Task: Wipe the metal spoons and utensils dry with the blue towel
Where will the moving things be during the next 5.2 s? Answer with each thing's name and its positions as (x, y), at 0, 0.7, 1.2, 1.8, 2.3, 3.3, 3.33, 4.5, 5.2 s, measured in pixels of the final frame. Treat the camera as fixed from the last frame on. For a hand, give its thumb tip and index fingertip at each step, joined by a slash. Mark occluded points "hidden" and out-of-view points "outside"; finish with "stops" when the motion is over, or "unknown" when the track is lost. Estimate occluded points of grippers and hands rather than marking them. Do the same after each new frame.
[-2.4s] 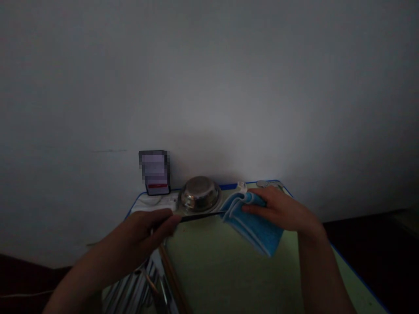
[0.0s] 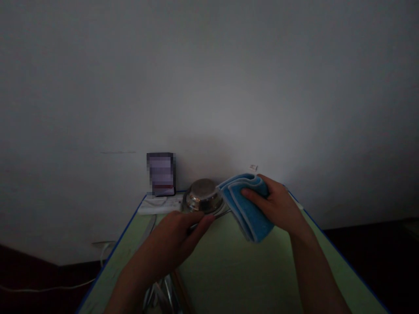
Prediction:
long metal spoon: (224, 213) (220, 211) (218, 215) (229, 204) (219, 202) (224, 219) (225, 218) (220, 208) (221, 209)
left hand: (214, 220)/(201, 239) (206, 217)/(194, 235) (205, 220)/(195, 237) (219, 219)/(208, 233) (215, 212)/(209, 226) (209, 225)/(191, 246) (210, 225)/(193, 245) (207, 217)/(196, 229) (207, 219)/(196, 233)
right hand: (244, 190)/(244, 187) (243, 200)/(239, 193) (241, 211)/(242, 210) (255, 174)/(248, 176) (238, 176)/(235, 173) (245, 217)/(244, 218) (246, 217)/(245, 218) (248, 199)/(245, 199) (248, 200)/(244, 199)

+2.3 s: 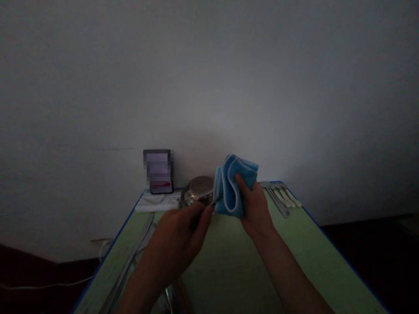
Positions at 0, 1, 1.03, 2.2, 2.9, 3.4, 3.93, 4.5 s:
long metal spoon: (217, 201) (222, 219) (223, 218) (218, 208) stops
left hand: (213, 212)/(207, 226) (207, 226)/(189, 247) (207, 225)/(190, 245) (204, 218)/(194, 229) (205, 220)/(194, 233) stops
right hand: (237, 175)/(234, 172) (243, 217)/(242, 218) (244, 217)/(243, 218) (247, 199)/(244, 198) stops

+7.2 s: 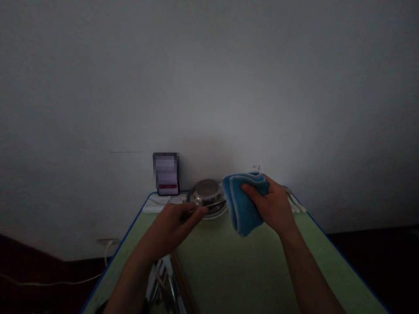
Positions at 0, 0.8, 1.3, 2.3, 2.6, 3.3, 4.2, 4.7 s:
long metal spoon: (222, 202) (208, 212) (215, 213) (214, 232) (216, 224) (225, 213) (225, 211) (224, 224)
left hand: (204, 212)/(190, 228) (188, 222)/(174, 238) (209, 224)/(200, 238) (201, 234)/(186, 249) (205, 229)/(191, 241) (215, 223)/(212, 230) (216, 221)/(209, 223) (212, 226)/(203, 232)
right hand: (245, 184)/(246, 183) (232, 205)/(235, 202) (242, 192)/(234, 187) (238, 236)/(231, 234) (235, 222)/(237, 218) (257, 186)/(248, 183) (251, 193)/(241, 190) (241, 232)/(237, 230)

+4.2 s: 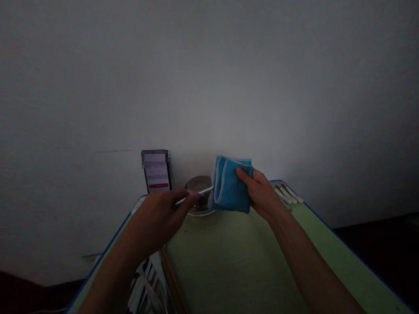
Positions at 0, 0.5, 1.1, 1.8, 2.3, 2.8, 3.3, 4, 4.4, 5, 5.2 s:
long metal spoon: (211, 189) (210, 204) (206, 193) (204, 204) (206, 204) (207, 196) (202, 186) (200, 207) (201, 201) (196, 196) (197, 191)
left hand: (200, 198)/(195, 205) (196, 205)/(188, 215) (190, 199)/(182, 212) (194, 213)/(189, 216) (195, 213)/(197, 211) (195, 207)/(195, 208) (193, 195)/(191, 197) (194, 189)/(186, 208) (188, 202)/(181, 217) (179, 187)/(175, 206) (173, 184)/(168, 204)
right hand: (238, 168)/(229, 169) (230, 211)/(227, 212) (234, 179)/(231, 180) (227, 200)/(226, 200) (229, 199)/(229, 201) (227, 186)/(228, 184) (223, 167)/(220, 171) (219, 215)/(216, 213) (217, 212)/(218, 212) (222, 201)/(215, 193) (224, 201)/(221, 192)

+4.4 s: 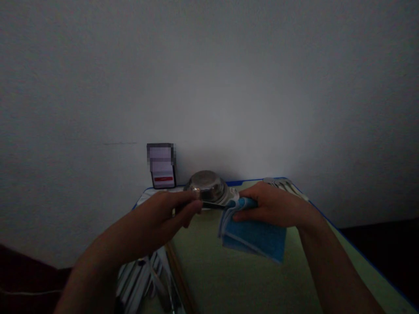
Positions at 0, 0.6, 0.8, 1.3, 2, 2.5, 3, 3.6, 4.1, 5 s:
long metal spoon: (215, 206) (210, 200) (211, 195) (207, 194) (207, 190) (207, 195) (211, 192) (219, 203) (223, 196) (224, 194)
left hand: (202, 208)/(195, 222) (192, 191)/(188, 210) (186, 186)/(181, 208) (177, 184)/(173, 202) (176, 179)/(172, 199) (177, 178)/(174, 198) (183, 193)/(171, 212) (200, 223)/(191, 245) (201, 224)/(191, 243) (211, 217)/(201, 237)
right hand: (233, 219)/(232, 217) (239, 207)/(228, 196) (240, 206)/(233, 194) (242, 209)/(242, 200) (238, 200)/(235, 193) (245, 218)/(240, 213) (246, 191)/(245, 192) (252, 162)/(249, 157) (261, 155)/(250, 156) (254, 157)/(247, 154)

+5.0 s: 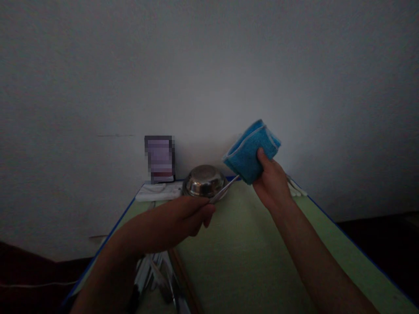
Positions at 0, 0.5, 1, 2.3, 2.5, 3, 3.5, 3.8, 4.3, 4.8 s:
long metal spoon: (229, 185) (231, 188) (228, 186) (231, 174) (221, 181) (237, 186) (226, 176) (219, 192) (225, 183) (225, 189)
left hand: (216, 208)/(205, 228) (211, 226)/(215, 232) (216, 215)/(205, 226) (214, 192)/(204, 208) (216, 195)/(203, 211) (221, 218)/(206, 235) (214, 186)/(206, 200) (200, 193)/(189, 203) (205, 187)/(194, 196) (211, 193)/(203, 203)
right hand: (260, 147)/(253, 145) (260, 149)/(257, 147) (251, 154)/(247, 151) (229, 166)/(219, 173) (231, 167)/(222, 172) (254, 159)/(252, 156) (254, 159)/(250, 149) (251, 196)/(259, 200) (255, 177)/(249, 168) (252, 189)/(248, 179)

